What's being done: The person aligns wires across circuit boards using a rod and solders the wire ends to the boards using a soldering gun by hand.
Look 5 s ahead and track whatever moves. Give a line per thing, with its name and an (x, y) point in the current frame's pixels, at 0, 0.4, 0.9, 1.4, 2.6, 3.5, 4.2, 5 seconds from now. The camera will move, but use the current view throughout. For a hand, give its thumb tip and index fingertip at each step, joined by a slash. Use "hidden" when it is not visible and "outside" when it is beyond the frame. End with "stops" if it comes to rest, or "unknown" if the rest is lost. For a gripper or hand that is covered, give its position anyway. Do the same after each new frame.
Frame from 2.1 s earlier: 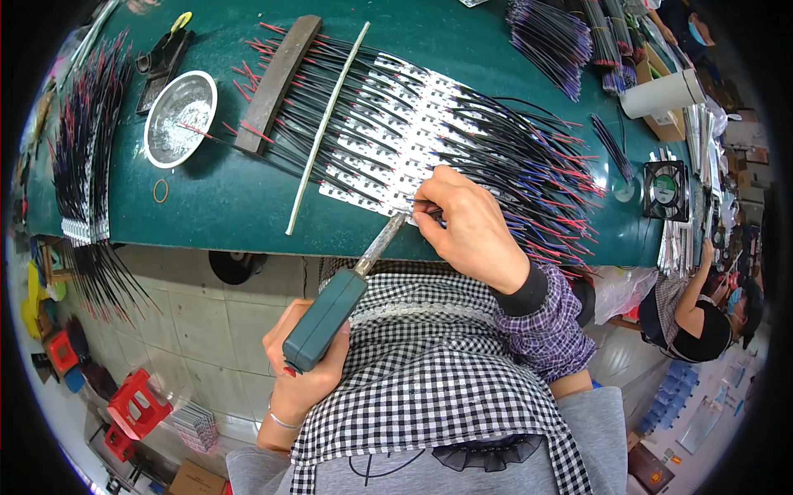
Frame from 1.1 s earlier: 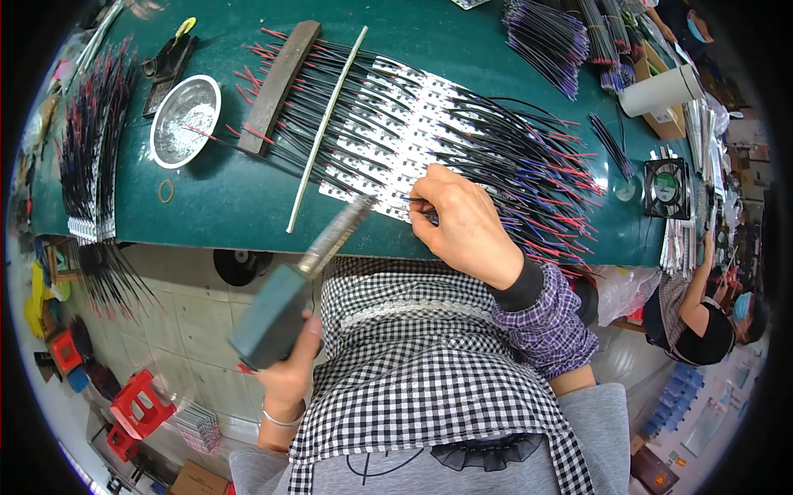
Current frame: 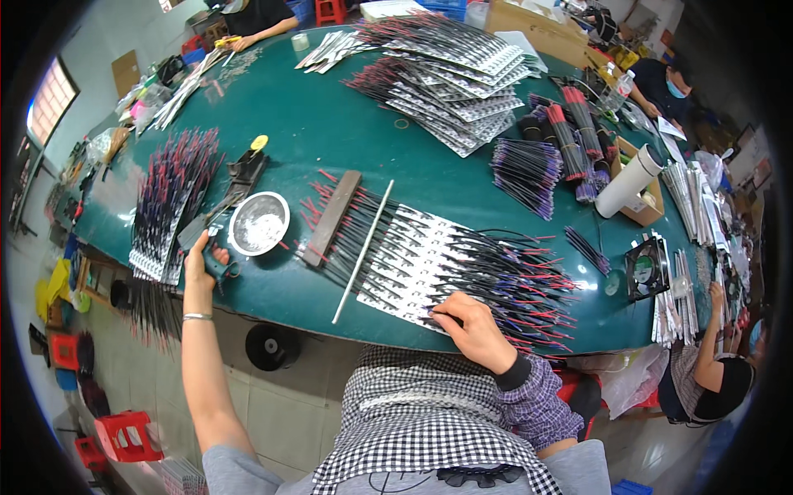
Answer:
thin white rod: (363, 251) (363, 251) (364, 239) (352, 352) (374, 309) (429, 248) (507, 291) (354, 342)
left hand: (204, 228)/(211, 239) (185, 248)/(176, 264) (346, 296)/(342, 269) (327, 406)/(328, 399) (366, 322)/(367, 305) (405, 315)/(410, 288) (466, 361)/(476, 330) (310, 388)/(322, 366)
right hand: (438, 318)/(435, 312) (536, 214)/(536, 194) (415, 257)/(423, 219) (418, 254)/(427, 216) (438, 246)/(433, 213) (443, 244)/(442, 209) (409, 235)/(426, 196) (425, 261)/(436, 221)

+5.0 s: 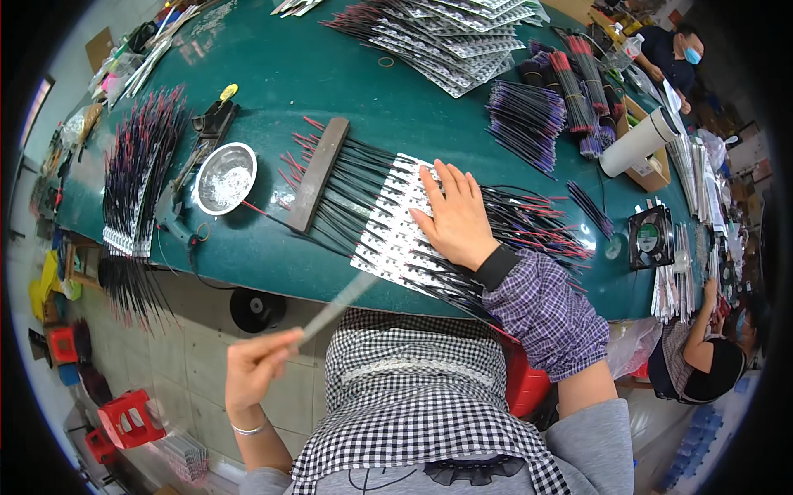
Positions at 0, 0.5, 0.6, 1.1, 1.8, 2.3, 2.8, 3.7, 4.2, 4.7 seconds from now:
green soldering gun: (167, 207) (167, 207) (167, 207) (167, 207) (167, 207) (167, 207) (167, 207) (168, 210) (129, 276) (265, 177)
thin white rod: (335, 307) (351, 191) (348, 191) (339, 200) stops
handful of purple-tipped black wires: hidden hidden hidden hidden hidden hidden (517, 99) (478, 118) (471, 166) (467, 183)
left hand: (291, 357)/(302, 333) (334, 239)/(342, 206) (333, 239)/(339, 208) (499, 230)/(506, 184) (497, 291)/(507, 249) (268, 254)/(270, 242) (220, 254)/(221, 244) (183, 225)/(164, 237) (153, 268)/(145, 260) (300, 225)/(273, 182)
right hand: (414, 212)/(427, 168) (411, 318)/(398, 262) (420, 318)/(408, 261) (412, 159)/(420, 108) (520, 124)/(521, 90) (516, 106)/(516, 96) (514, 108)/(514, 93) (462, 116)/(472, 112) (470, 168)/(465, 152) (451, 188)/(454, 179)

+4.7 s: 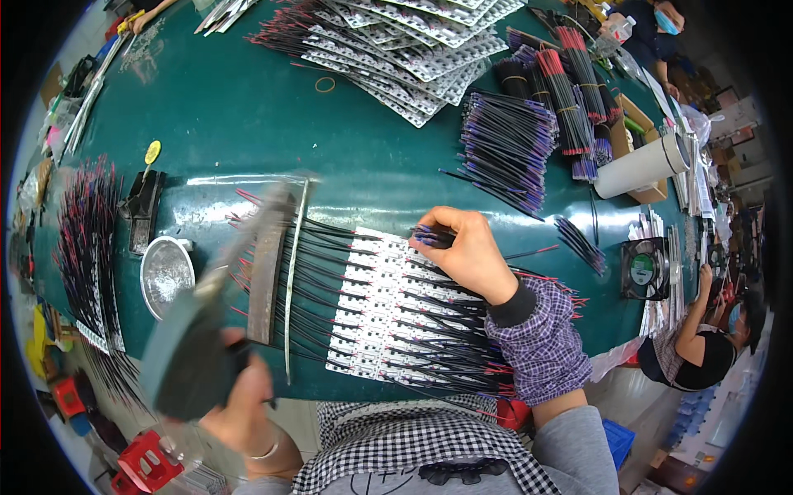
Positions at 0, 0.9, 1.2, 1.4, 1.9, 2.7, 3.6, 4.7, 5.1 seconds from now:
green soldering gun: (192, 344) (336, 319) (341, 316) (343, 317) (298, 333) (342, 323) (294, 340) (304, 348) (326, 338)
handful of purple-tipped black wires: (437, 238) (430, 238) (430, 243) (430, 244) (429, 242) (430, 239) (437, 239) (433, 258) (431, 255)
left hand: (249, 372)/(204, 323) (358, 343)/(345, 326) (360, 343)/(350, 327) (361, 343)/(353, 328) (341, 359)/(327, 345) (357, 349)/(349, 334) (325, 361)/(307, 337) (335, 365)/(317, 343) (348, 359)/(338, 344)
right hand: (419, 247)/(422, 234) (415, 250)/(427, 239) (415, 251)/(429, 240) (416, 250)/(429, 241) (417, 251)/(429, 240) (417, 251)/(429, 239) (423, 246)/(434, 238) (417, 265)/(423, 251) (416, 265)/(421, 251)

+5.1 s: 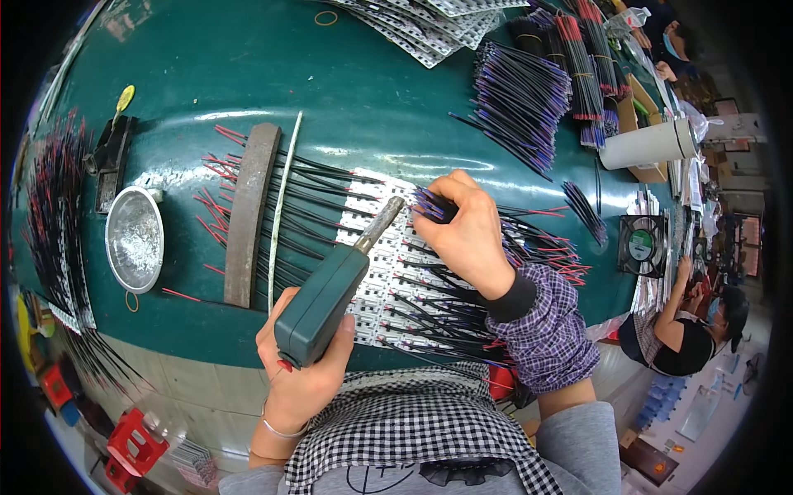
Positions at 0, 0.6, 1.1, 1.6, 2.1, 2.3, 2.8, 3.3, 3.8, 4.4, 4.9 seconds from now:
green soldering gun: (327, 297) (343, 293) (328, 298) (344, 299) (293, 319) (290, 326) (293, 326) (301, 323) (322, 318) (338, 314) (311, 321)
left hand: (346, 322)/(336, 304) (351, 316)/(346, 306) (346, 322)/(337, 309) (353, 325)/(347, 314) (332, 339)/(317, 329) (322, 344)/(306, 321) (317, 346)/(303, 322) (333, 342)/(316, 320) (343, 337)/(333, 324) (350, 332)/(344, 323) (339, 337)/(329, 328)

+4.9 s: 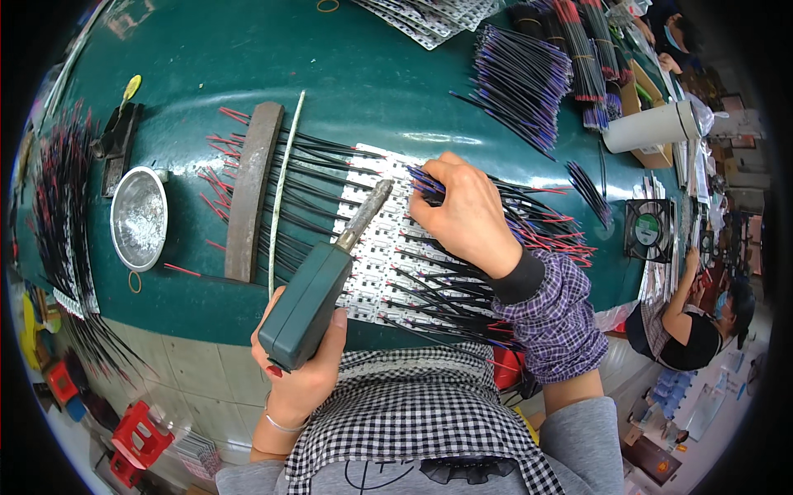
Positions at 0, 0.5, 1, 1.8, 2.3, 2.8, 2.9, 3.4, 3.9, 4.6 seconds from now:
green soldering gun: (310, 297) (334, 293) (332, 293) (326, 291) (313, 292) (301, 302) (302, 303) (316, 304) (331, 301) (321, 309)
handful of purple-tipped black wires: (431, 187) (430, 182) (427, 184) (495, 169) (448, 205) (436, 214) (435, 212) (425, 206) stops
left hand: (338, 313)/(327, 304) (348, 312)/(340, 304) (347, 317)/(337, 312) (348, 313)/(337, 304) (343, 318)/(328, 308) (325, 324)/(309, 298) (327, 326)/(311, 301) (339, 326)/(326, 316) (346, 322)/(338, 313) (336, 332)/(330, 325)
right hand: (418, 197)/(423, 180) (415, 196)/(420, 177) (415, 192)/(424, 180) (474, 160)/(467, 149) (437, 210)/(433, 189) (432, 221)/(428, 199) (425, 217)/(426, 198) (416, 216)/(422, 194) stops

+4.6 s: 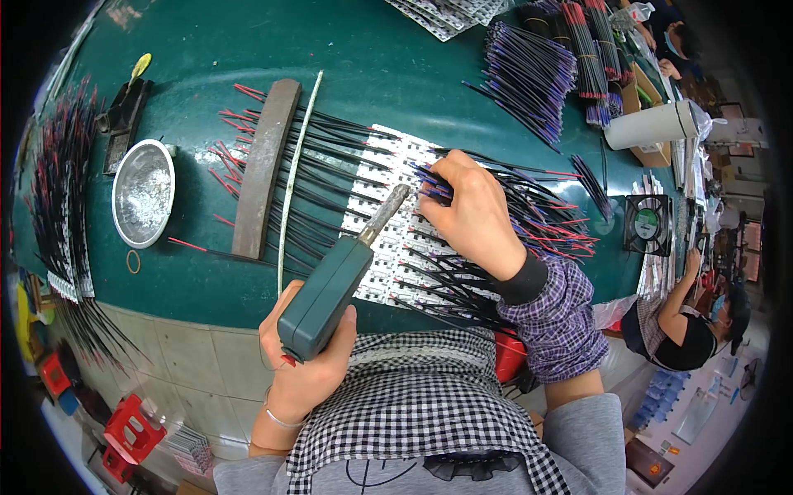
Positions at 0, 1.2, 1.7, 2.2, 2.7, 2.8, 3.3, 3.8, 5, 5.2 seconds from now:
green soldering gun: (331, 290) (310, 294) (296, 297) (309, 300) (334, 300) (338, 299) (328, 306) (336, 306) (277, 323) (273, 321)
handful of purple-tipped black wires: (437, 186) (435, 180) (452, 210) (442, 207) (433, 202) (432, 202) (432, 201) (434, 193) (481, 176) (469, 217)
left hand: (345, 314)/(339, 306) (339, 322)/(327, 312) (333, 319)/(314, 294) (335, 324)/(321, 296) (349, 320)/(341, 308) (352, 320)/(344, 308) (345, 326)/(339, 319) (347, 327)/(341, 317) (322, 345)/(299, 312) (321, 341)/(296, 310)
right hand: (426, 200)/(432, 175) (426, 192)/(426, 172) (441, 217)/(437, 196) (428, 216)/(434, 201) (424, 211)/(430, 198) (422, 213)/(430, 198) (422, 215)/(432, 201) (420, 204)/(429, 192) (469, 176)/(467, 163) (464, 226)/(458, 204)

